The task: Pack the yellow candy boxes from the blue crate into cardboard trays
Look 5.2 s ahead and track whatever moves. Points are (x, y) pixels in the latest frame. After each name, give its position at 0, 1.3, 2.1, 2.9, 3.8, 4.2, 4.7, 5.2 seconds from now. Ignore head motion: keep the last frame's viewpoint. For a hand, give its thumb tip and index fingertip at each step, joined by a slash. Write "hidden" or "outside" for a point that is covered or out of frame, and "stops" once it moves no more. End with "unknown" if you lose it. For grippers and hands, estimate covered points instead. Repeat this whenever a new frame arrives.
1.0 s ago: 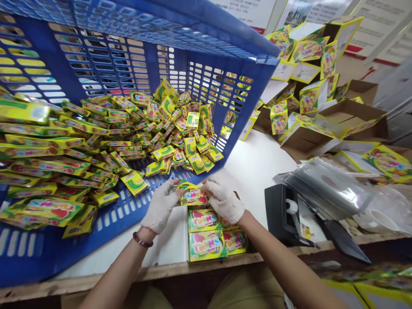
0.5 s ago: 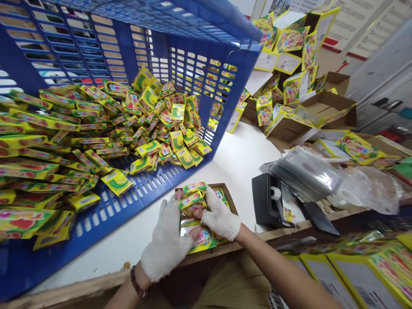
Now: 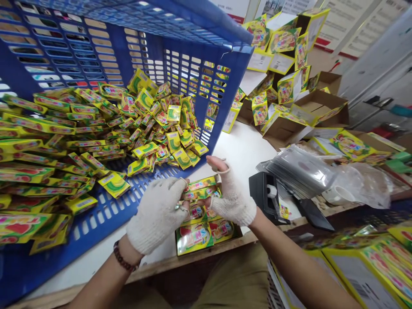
small stack of yellow candy boxes: (200, 190) (188, 194) (187, 195) hidden (186, 193) stops
yellow candy box: (114, 184) (114, 184) (114, 184) (190, 200) hidden hidden hidden hidden
yellow candy box: (138, 167) (138, 167) (138, 167) (138, 167) (180, 207) (212, 207) stops
left hand: (181, 198)/(186, 191) (204, 240)/(203, 225) (173, 201)/(172, 188) (164, 180)/(168, 176) (158, 214)/(157, 192) (189, 233)/(190, 209) (191, 245)/(198, 224) (191, 242)/(203, 225)
right hand: (200, 197)/(203, 163) (188, 187)/(190, 194) (190, 209)/(193, 188) (191, 195)/(183, 187) (185, 214)/(177, 202) (210, 207)/(202, 196) (209, 220)/(214, 223) (221, 203)/(213, 201)

